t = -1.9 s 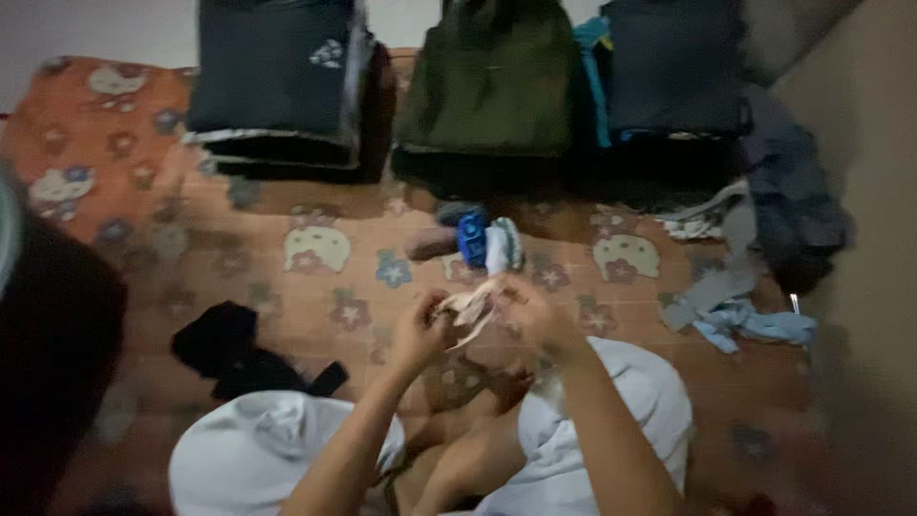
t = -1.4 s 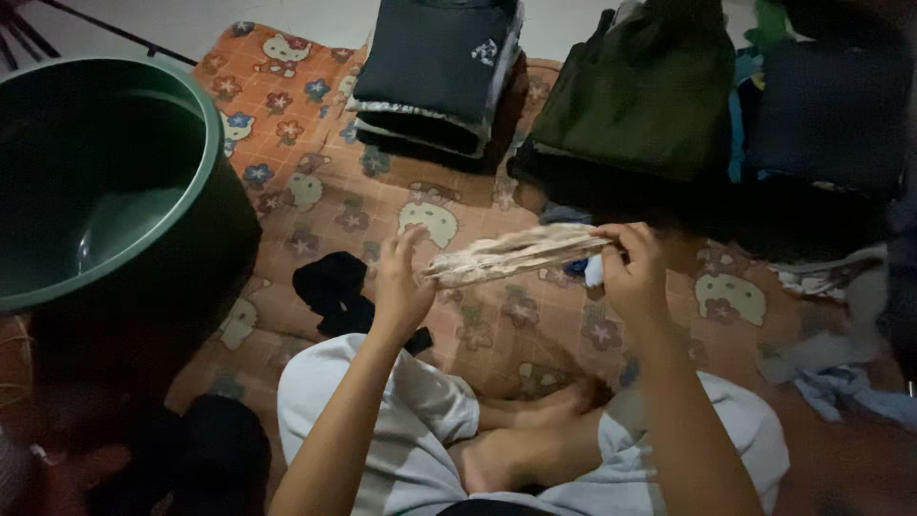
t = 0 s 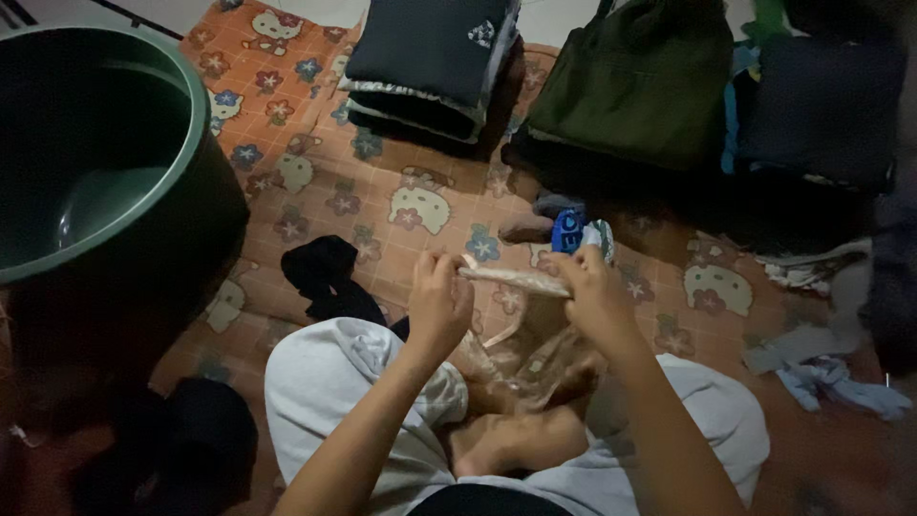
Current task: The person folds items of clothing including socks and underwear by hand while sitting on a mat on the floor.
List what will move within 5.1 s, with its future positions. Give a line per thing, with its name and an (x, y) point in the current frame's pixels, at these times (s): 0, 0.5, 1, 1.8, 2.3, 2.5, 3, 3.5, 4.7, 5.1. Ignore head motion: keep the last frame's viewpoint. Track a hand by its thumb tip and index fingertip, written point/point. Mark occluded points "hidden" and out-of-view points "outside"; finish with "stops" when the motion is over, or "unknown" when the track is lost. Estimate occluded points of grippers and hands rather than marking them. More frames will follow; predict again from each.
beige lace underwear: (516, 315) (521, 291) (515, 295) (553, 285) (494, 290) (483, 318) (485, 232) (515, 230) (501, 292) (502, 292)
left hand: (461, 280)/(462, 264) (414, 279)/(410, 256) (400, 266)/(400, 261) (457, 321)/(467, 295) (480, 267)/(486, 260) (466, 264)/(476, 262) (384, 211)/(388, 210) (402, 213)/(389, 213) (443, 328)/(453, 312) (450, 327)/(451, 316)
right hand: (572, 298)/(550, 262) (631, 275)/(620, 266) (627, 288)/(622, 271) (626, 219)/(619, 205) (502, 316)/(518, 280) (515, 327)/(506, 324) (606, 262)/(605, 248) (640, 233)/(640, 224) (550, 328)/(552, 317) (559, 324)/(553, 316)

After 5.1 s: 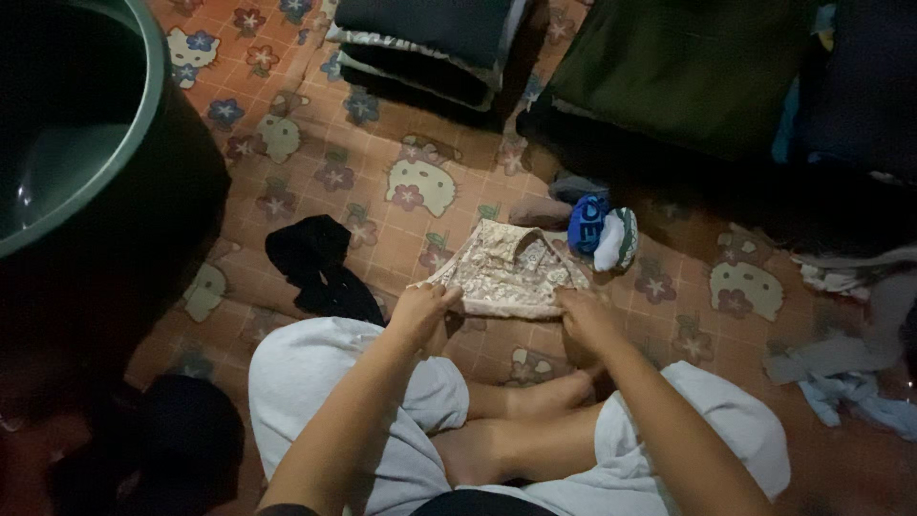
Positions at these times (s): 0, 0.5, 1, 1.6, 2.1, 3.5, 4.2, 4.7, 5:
beige lace underwear: (506, 274) (503, 279) (510, 289) (512, 292) (513, 299) (484, 289) (497, 309) (491, 311) (506, 329)
left hand: (448, 311)/(450, 298) (446, 302)/(449, 292) (455, 308)/(449, 301) (473, 316)/(475, 299) (481, 311)/(475, 307) (487, 302)/(491, 292) (502, 335)/(493, 313) (481, 327)/(497, 325) (484, 328)/(506, 332)
right hand: (566, 310)/(560, 301) (565, 315)/(555, 303) (565, 312)/(565, 311) (550, 330)/(542, 311) (551, 313)/(552, 303) (512, 344)/(518, 316) (515, 340)/(527, 328) (497, 365)/(502, 319) (529, 339)/(508, 326)

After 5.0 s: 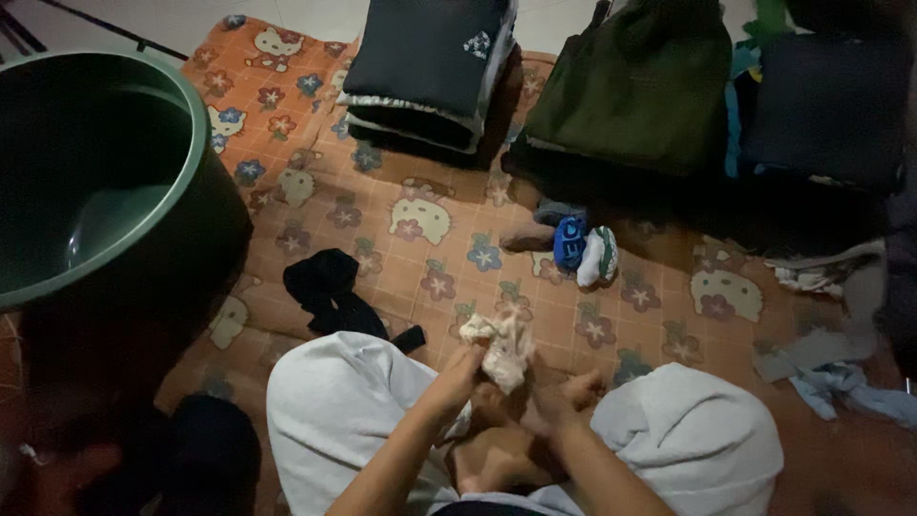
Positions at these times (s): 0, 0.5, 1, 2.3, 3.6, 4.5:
beige lace underwear: (500, 347) (483, 362) (494, 360) (495, 352) (498, 350) (502, 354)
left hand: (479, 347)/(501, 351) (488, 369)/(501, 356) (508, 417)/(506, 382) (495, 365)/(493, 351) (489, 357)/(482, 333) (487, 365)/(483, 368)
right hand: (521, 354)/(503, 345) (496, 367)/(490, 339) (524, 347)/(481, 345) (510, 376)/(509, 346) (529, 365)/(520, 341) (534, 370)/(531, 343)

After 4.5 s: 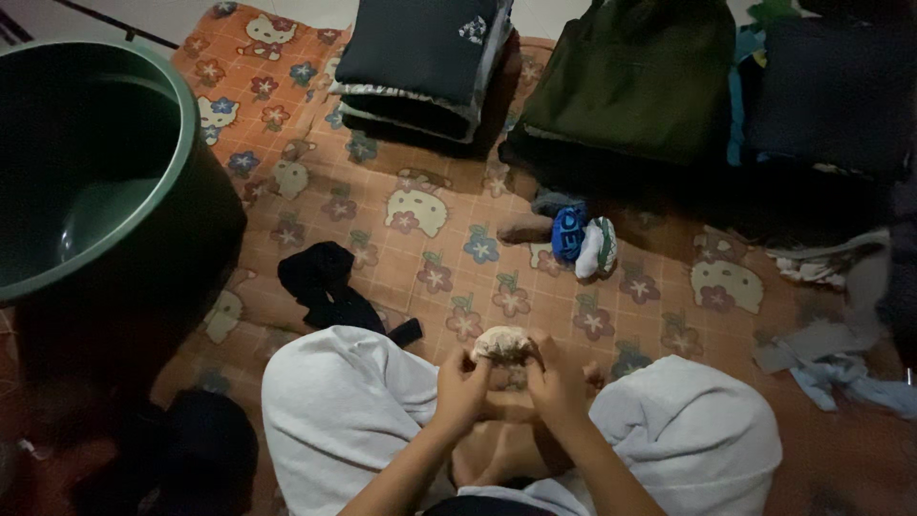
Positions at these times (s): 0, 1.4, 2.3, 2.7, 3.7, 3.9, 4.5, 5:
beige lace underwear: (502, 344) (514, 342) (518, 332) (520, 340) (575, 234) (611, 220) stops
white underwear: (811, 267) (811, 267) (811, 267) (811, 267) (811, 267) (811, 267) (793, 272) (639, 314)
left hand: (486, 355)/(482, 358) (486, 358)/(491, 342) (506, 371)/(506, 344) (521, 367)/(509, 340) (564, 283)/(565, 251) (580, 286)/(574, 247) (627, 291)/(635, 258) (571, 318)/(573, 306)
right hand: (534, 360)/(531, 332) (540, 362)/(534, 330) (545, 344)/(538, 317) (533, 340)/(540, 339) (605, 274)/(612, 266) (696, 275)/(711, 259) (724, 305)/(732, 301) (669, 300)/(662, 285)

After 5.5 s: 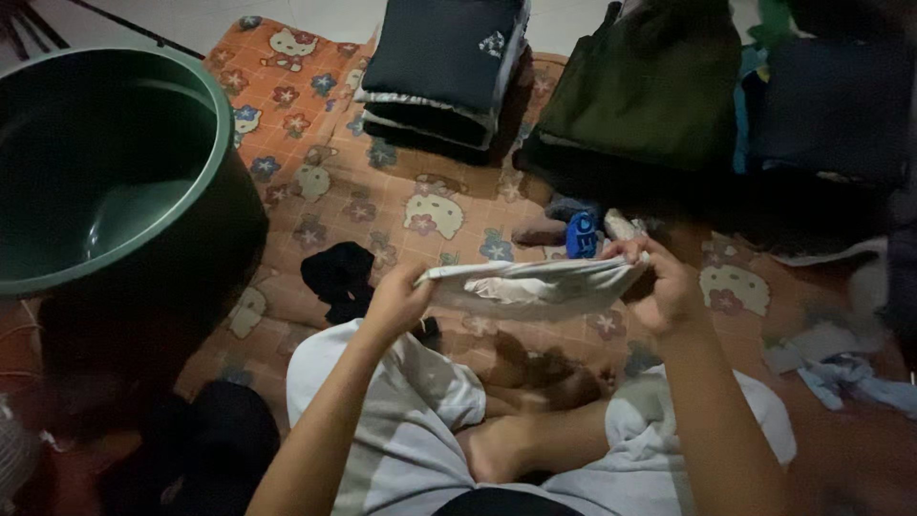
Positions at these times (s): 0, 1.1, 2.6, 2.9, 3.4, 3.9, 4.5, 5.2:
white underwear: (533, 284) (442, 345) (456, 279) (443, 238) (437, 289) (427, 308) (436, 312) (443, 294)
left hand: (432, 283)/(430, 278) (443, 344)/(444, 289) (298, 262)/(288, 251) (299, 214)/(274, 197) (322, 324)/(323, 300) (384, 355)/(377, 317) (406, 359)/(405, 349) (397, 361)/(390, 342)
right hand: (638, 252)/(634, 258) (475, 328)/(463, 289) (617, 260)/(604, 243) (604, 214)/(591, 189) (581, 313)/(565, 298) (519, 370)/(508, 324) (546, 351)/(533, 316) (512, 329)/(512, 326)

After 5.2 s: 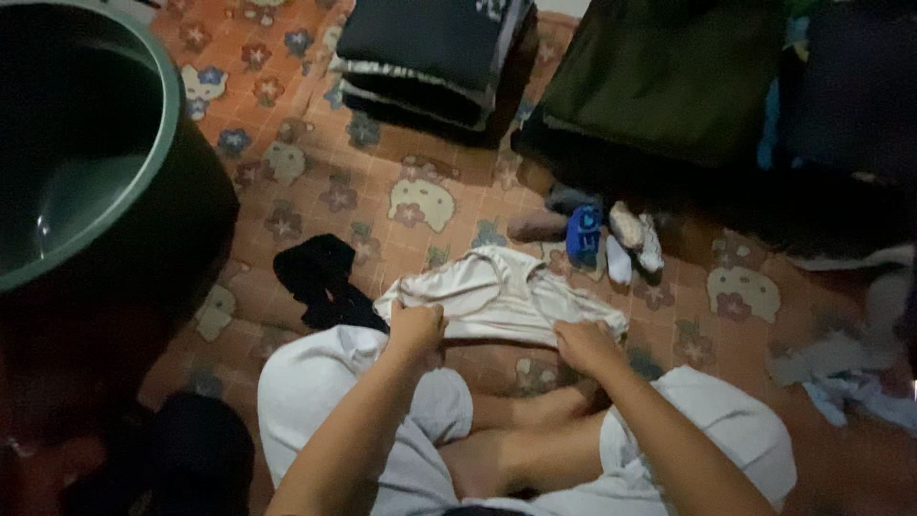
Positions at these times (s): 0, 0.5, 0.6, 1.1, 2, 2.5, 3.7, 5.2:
white underwear: (500, 300) (503, 311) (499, 317) (519, 282) (495, 308) (509, 310) (488, 294) (495, 303)
left hand: (438, 357)/(434, 336) (438, 366)/(441, 338) (431, 363)/(438, 336) (427, 258)/(430, 249) (411, 322)/(407, 323) (408, 303)/(410, 303) (394, 312)/(393, 310) (410, 323)/(413, 311)
right hand: (560, 341)/(560, 337) (573, 354)/(570, 346) (577, 355)/(572, 344) (608, 288)/(601, 278) (577, 336)/(572, 330) (601, 328)/(596, 324) (582, 330)/(580, 320) (581, 340)/(573, 320)

